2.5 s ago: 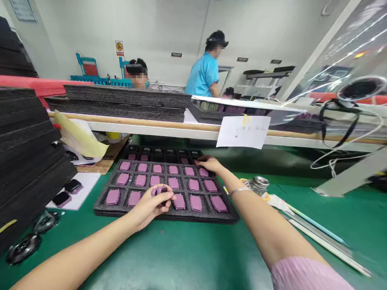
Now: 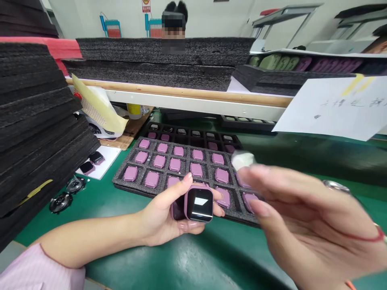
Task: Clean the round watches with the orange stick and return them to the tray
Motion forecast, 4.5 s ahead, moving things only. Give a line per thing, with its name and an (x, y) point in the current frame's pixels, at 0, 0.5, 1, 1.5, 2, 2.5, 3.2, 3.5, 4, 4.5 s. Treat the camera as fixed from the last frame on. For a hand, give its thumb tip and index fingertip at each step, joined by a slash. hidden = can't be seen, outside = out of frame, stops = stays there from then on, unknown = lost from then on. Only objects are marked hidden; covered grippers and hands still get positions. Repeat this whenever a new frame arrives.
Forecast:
purple smartwatch: (199, 204) (198, 203) (198, 207) (210, 160) hidden hidden hidden hidden hidden hidden
purple smartwatch: (178, 208) (178, 209) (178, 208) (180, 201) (184, 200) (193, 187) (198, 197) (199, 198) (198, 198) (201, 203)
left hand: (201, 174)/(221, 200) (203, 177)/(216, 204) (198, 170)/(209, 205) (195, 173)/(190, 185) (195, 167)/(195, 203) (192, 162)/(201, 183) (197, 167)/(217, 195) (194, 169)/(218, 192) (198, 169)/(218, 198) (199, 172)/(206, 198)

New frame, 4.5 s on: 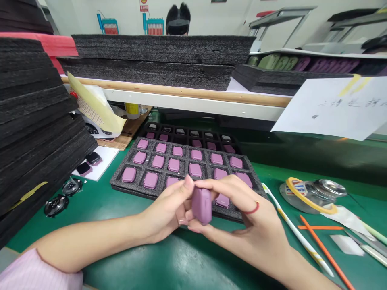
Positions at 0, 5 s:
right hand: (191, 214)/(192, 185) (228, 192)/(219, 181)

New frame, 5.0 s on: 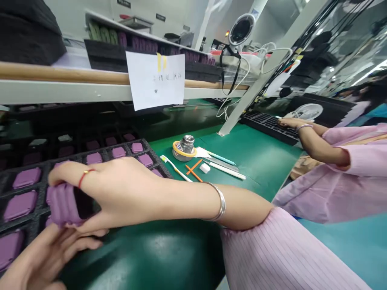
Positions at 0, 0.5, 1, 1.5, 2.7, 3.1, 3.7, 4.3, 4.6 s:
stack of three purple smartwatches: (71, 205) (59, 255) (73, 263) (70, 270) (65, 280) (60, 283) (68, 279) (62, 273) (57, 276)
right hand: (74, 225)/(53, 217) outside outside/(14, 222) outside/(16, 214) outside/(52, 180) outside/(12, 196) outside/(30, 184) (68, 274)/outside (68, 277)/outside

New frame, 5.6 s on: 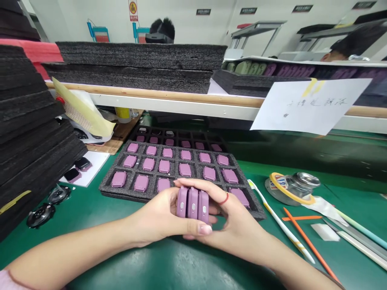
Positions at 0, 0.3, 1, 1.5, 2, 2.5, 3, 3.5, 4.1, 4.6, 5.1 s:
stack of three purple smartwatches: (193, 205) (192, 209) (194, 208) (186, 215) (185, 226) (190, 228) (190, 227) (190, 225) (193, 231) (180, 223) (185, 211)
small white wipe: (325, 232) (325, 232) (325, 232) (325, 232) (327, 210) (299, 177) (195, 227) (196, 228) (281, 203) (303, 224) (303, 224)
left hand: (221, 227)/(217, 206) (225, 234)/(218, 213) (218, 233)/(218, 214) (215, 244)/(200, 216) (207, 245)/(196, 216) (206, 256)/(199, 222) (207, 256)/(198, 224) (207, 253)/(197, 223) (218, 275)/(203, 211) (222, 272)/(203, 217) (211, 246)/(208, 207)
right hand: (184, 233)/(175, 185) (183, 226)/(175, 189) (184, 225)/(177, 192) (189, 254)/(190, 183) (313, 204)/(321, 205) (282, 178)/(287, 178) (202, 228)/(196, 234) (202, 227)/(194, 233) (275, 199)/(284, 203) (171, 236)/(159, 187) (168, 225)/(179, 161)

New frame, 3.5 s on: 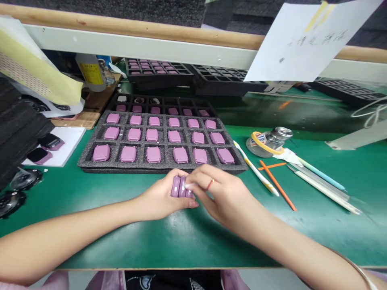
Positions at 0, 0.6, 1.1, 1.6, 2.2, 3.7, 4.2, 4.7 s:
stack of three purple smartwatches: (182, 187) (186, 190) (175, 181) (178, 170) (186, 173) (183, 172) (164, 167) (165, 167)
small white wipe: (189, 187) (263, 153) (282, 165) stops
left hand: (200, 206)/(188, 184) (214, 220)/(194, 171) (223, 216)/(197, 173) (209, 196)/(202, 162) (200, 171)/(196, 166) (206, 227)/(164, 118) (172, 141)/(189, 160) (166, 136)/(184, 165)
right hand: (194, 185)/(187, 192) (257, 151)/(264, 153) (165, 198)/(146, 140) (161, 188)/(168, 113) (168, 184)/(175, 112) (165, 186)/(183, 103) (171, 183)/(173, 160) (175, 185)/(181, 173)

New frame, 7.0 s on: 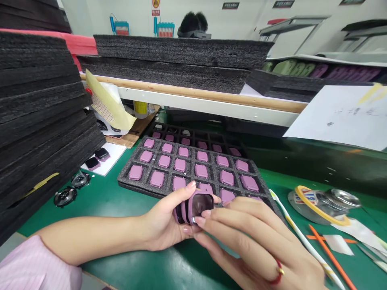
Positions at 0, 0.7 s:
right hand: (206, 229)/(195, 213) (201, 214)/(200, 185)

